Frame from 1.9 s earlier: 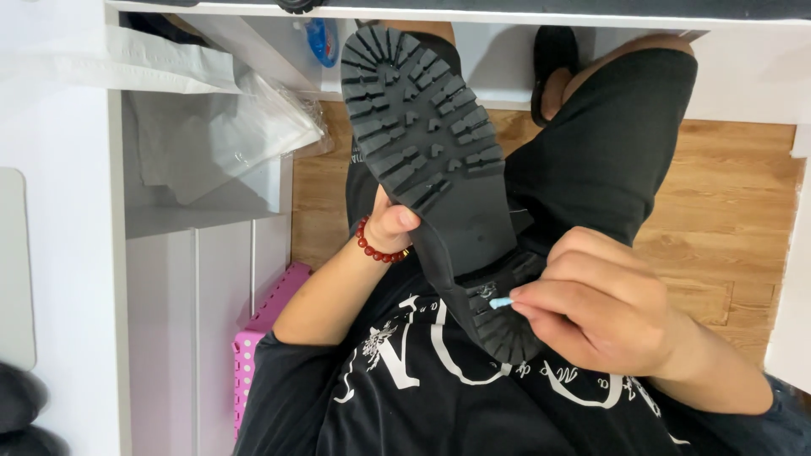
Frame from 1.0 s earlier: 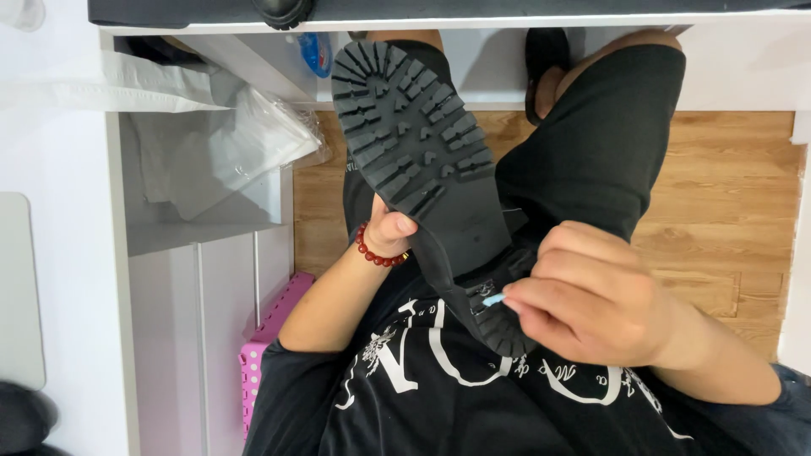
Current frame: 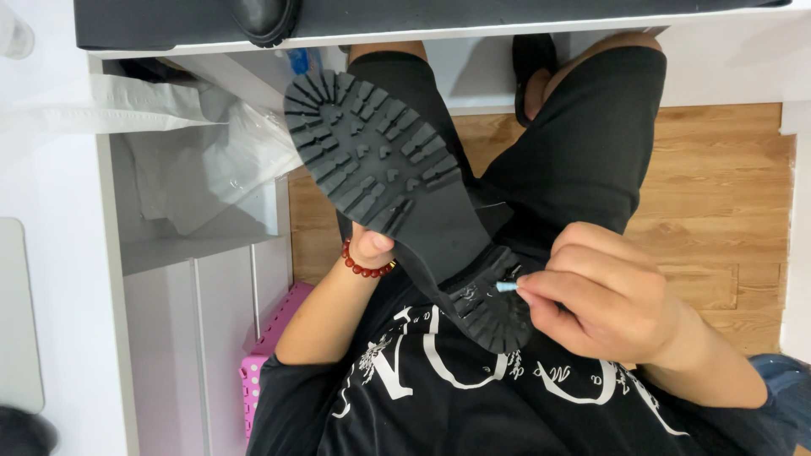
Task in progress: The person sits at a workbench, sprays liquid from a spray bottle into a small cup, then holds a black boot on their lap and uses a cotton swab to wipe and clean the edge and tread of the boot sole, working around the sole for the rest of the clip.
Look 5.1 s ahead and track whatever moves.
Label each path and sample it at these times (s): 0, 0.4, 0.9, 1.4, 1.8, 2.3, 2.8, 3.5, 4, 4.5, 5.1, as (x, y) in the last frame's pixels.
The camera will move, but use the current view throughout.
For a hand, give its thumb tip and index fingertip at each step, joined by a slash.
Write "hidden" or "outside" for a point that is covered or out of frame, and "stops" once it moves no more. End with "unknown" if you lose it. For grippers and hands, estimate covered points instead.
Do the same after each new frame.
black boot with lug sole: (416, 210) (407, 223) (405, 224) (409, 228) (415, 232) (408, 233) (410, 229) stops
blue-tipped cotton swab: (512, 286) (530, 267) (519, 274) (515, 269) (522, 265) (521, 271) (520, 257) (504, 277) (514, 290) (526, 274) (539, 256)
left hand: (387, 243)/(400, 150) (386, 264)/(397, 168) (385, 267)/(400, 172) (394, 273)/(404, 178) (414, 278)/(418, 198) (389, 264)/(409, 193) (389, 270)/(407, 180) (387, 271)/(405, 184) (390, 271)/(403, 186) (389, 271)/(408, 183) (384, 264)/(401, 177)
right hand: (522, 282)/(530, 277) (538, 266)/(545, 263) (528, 266)/(537, 264) (523, 284)/(532, 273) (530, 256)/(560, 260) (522, 270)/(535, 261) (528, 253)/(537, 249) (509, 274)/(521, 271) (516, 292)/(532, 281) (533, 268)/(543, 269) (538, 256)/(551, 258)

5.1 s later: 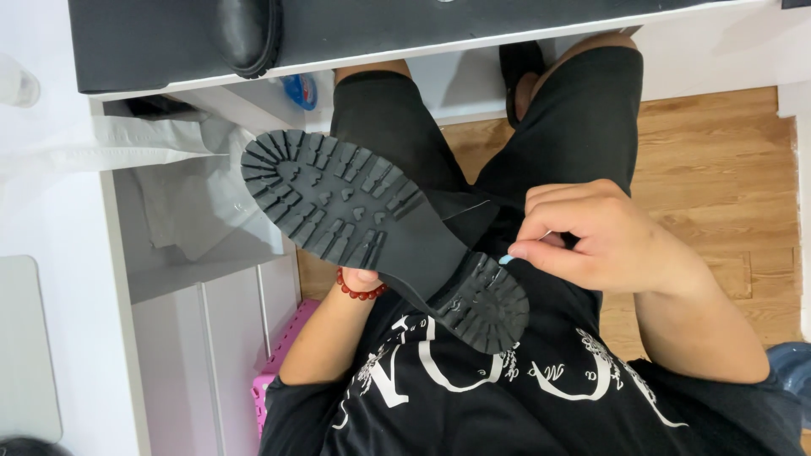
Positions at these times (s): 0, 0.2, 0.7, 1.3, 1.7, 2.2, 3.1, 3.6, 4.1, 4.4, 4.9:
black boot with lug sole: (393, 236) (375, 226) (373, 272) (386, 278) (393, 277) (393, 270) (394, 292) (380, 282) (379, 281) (383, 283) (413, 295)
blue-tipped cotton swab: (513, 256) (532, 216) (550, 214) (513, 208) (510, 198) (505, 215) (518, 223) (534, 211) (518, 214) (516, 214) (522, 213)
left hand: (374, 275)/(386, 190) (362, 271)/(374, 171) (397, 302)/(318, 215) (346, 298)/(321, 258) (348, 290)/(328, 261) (344, 284)/(331, 260) (358, 298)/(334, 273) (370, 301)/(311, 258) (396, 315)/(308, 259) (393, 311)/(312, 260) (361, 310)/(357, 292)
right hand: (512, 256)/(524, 257) (543, 214)/(544, 220) (555, 210)/(563, 204) (521, 210)/(528, 210) (519, 199)/(523, 200) (514, 212)/(521, 213) (523, 217)/(537, 218) (540, 207)/(553, 210) (531, 213)/(537, 212) (531, 217)/(536, 216) (535, 215)/(543, 219)

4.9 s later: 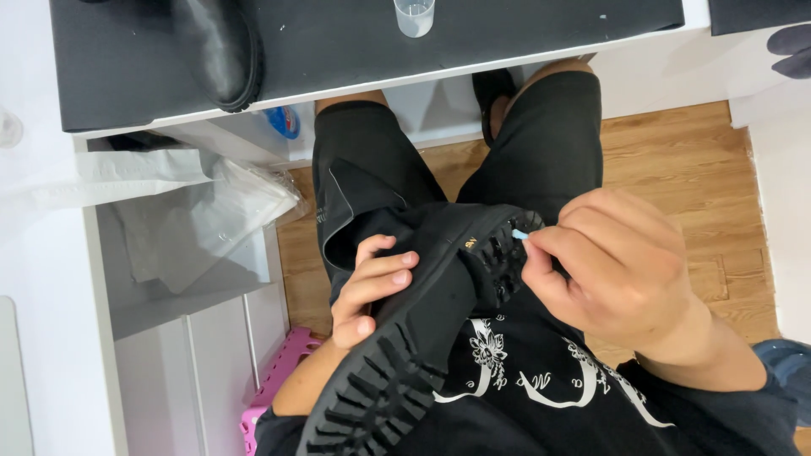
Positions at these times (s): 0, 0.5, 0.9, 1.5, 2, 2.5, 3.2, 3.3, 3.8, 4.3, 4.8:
black boot with lug sole: (419, 317) (432, 318) (414, 321) (392, 308) (395, 312) (416, 315) (410, 313) (401, 308) (408, 230) (438, 202) (448, 177)
blue-tipped cotton swab: (523, 236) (531, 232) (522, 245) (523, 248) (532, 239) (517, 252) (517, 262) (517, 277) (494, 303) (496, 272) (494, 285)
left hand: (369, 334)/(365, 316) (385, 343)/(383, 330) (377, 331)/(369, 316) (400, 337)/(330, 281) (422, 350)/(332, 286) (376, 325)/(353, 301) (371, 301)/(369, 277) (377, 295)/(373, 260) (378, 248)/(398, 184) (482, 352)/(433, 208) (492, 321)/(439, 235)
right hand: (535, 237)/(543, 241) (543, 231)/(554, 234) (532, 250)/(540, 244) (526, 243)/(534, 240) (535, 238)/(545, 235) (526, 249)/(533, 251) (527, 269)/(533, 259) (530, 282)/(530, 273) (505, 304)/(509, 295) (508, 271)/(511, 267) (509, 297)/(507, 281)

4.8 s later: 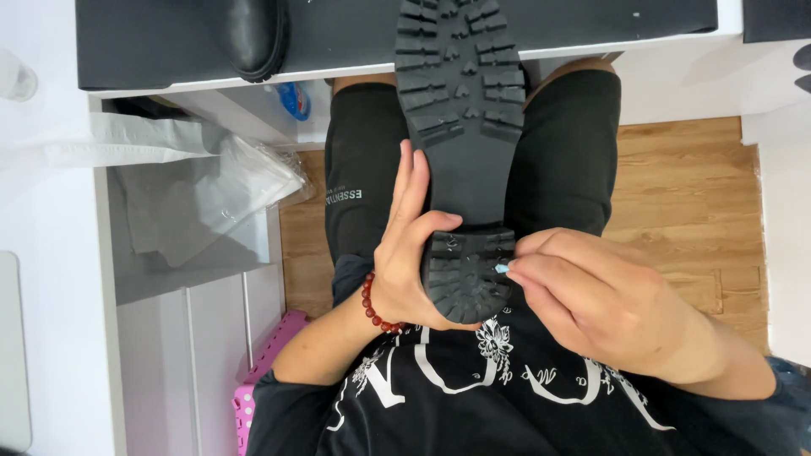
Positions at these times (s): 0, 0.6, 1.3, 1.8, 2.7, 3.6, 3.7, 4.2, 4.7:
black boot with lug sole: (465, 157) (445, 168) (462, 180) (453, 184) (458, 186) (438, 183) (436, 183) (424, 184) (431, 196)
blue-tipped cotton swab: (504, 269) (507, 279) (501, 287) (503, 284) (493, 285) (516, 277) (514, 274) (541, 281) (542, 288)
left hand: (497, 307)/(452, 215) (487, 298)/(437, 233) (501, 316)/(450, 245) (503, 294)/(453, 246) (509, 288)/(464, 245) (494, 290)/(441, 252) (494, 292)/(443, 254) (495, 287)/(441, 250) (492, 289)/(455, 259)
right hand: (519, 281)/(518, 264) (517, 281)/(523, 269) (503, 282)/(510, 272) (500, 281)/(515, 274) (501, 282)/(508, 274) (516, 276)/(526, 269) (517, 273)/(528, 266) (513, 278)/(522, 263) (511, 273)/(517, 265)

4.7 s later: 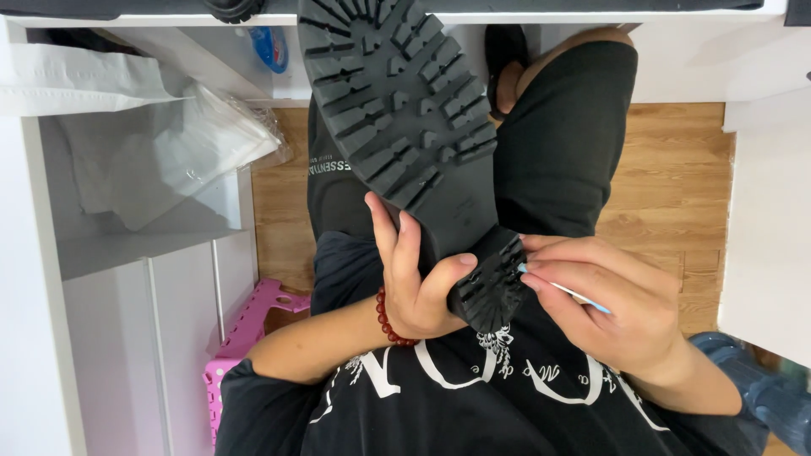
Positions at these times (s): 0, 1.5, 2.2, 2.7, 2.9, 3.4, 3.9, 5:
black boot with lug sole: (438, 177) (414, 173) (421, 158) (432, 146) (439, 147) (452, 150) (440, 158) (424, 157)
blue-tipped cotton swab: (565, 290) (550, 279) (559, 284) (566, 274) (562, 270) (564, 285) (559, 305) (550, 296)
left hand: (499, 283)/(464, 251) (490, 276)/(449, 250) (495, 279)/(440, 241) (513, 270)/(443, 220) (518, 273)/(447, 219) (524, 277)/(455, 222) (517, 278)/(456, 233) (510, 273)/(440, 233)
right hand: (529, 271)/(538, 263) (520, 263)/(527, 259) (520, 269)/(534, 265) (526, 266)/(542, 259) (524, 266)/(539, 261) (522, 274)/(543, 265) (518, 287)/(535, 279) (504, 282)/(521, 271)

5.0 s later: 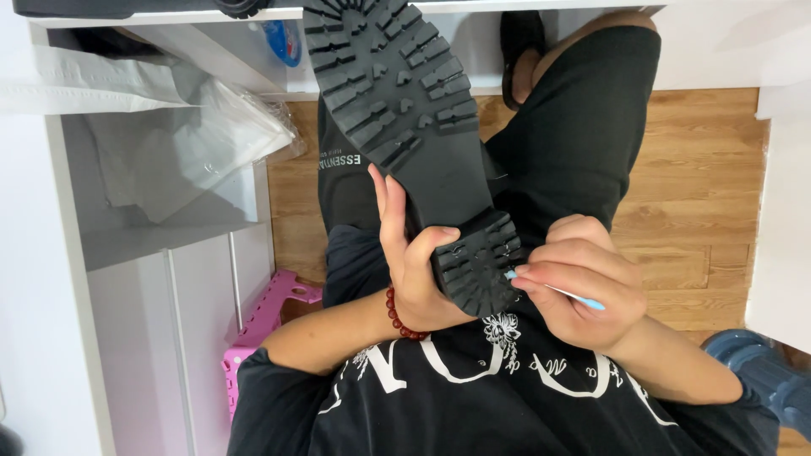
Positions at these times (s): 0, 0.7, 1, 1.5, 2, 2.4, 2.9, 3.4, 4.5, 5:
black boot with lug sole: (430, 149) (450, 150) (477, 156) (459, 151) (433, 158) (429, 157) (458, 164) (492, 155) (435, 128) (422, 123)
blue-tipped cotton swab: (555, 289) (561, 301) (566, 305) (535, 296) (539, 284) (537, 281) (529, 284) (532, 289) (559, 269) (559, 274)
left hand: (516, 266)/(445, 225) (522, 272)/(454, 227) (526, 279)/(476, 232) (522, 278)/(454, 226) (509, 273)/(447, 232) (502, 274)/(447, 235) (511, 274)/(467, 234) (522, 276)/(490, 225) (505, 260)/(436, 206) (503, 257)/(431, 206)
right hand: (509, 275)/(527, 264) (515, 287)/(529, 275) (514, 291)/(528, 278) (532, 293)/(545, 283) (548, 283)/(555, 276) (547, 281)/(553, 275) (545, 300)/(542, 281) (569, 304)/(585, 292) (545, 267)/(559, 259) (540, 263)/(553, 259)

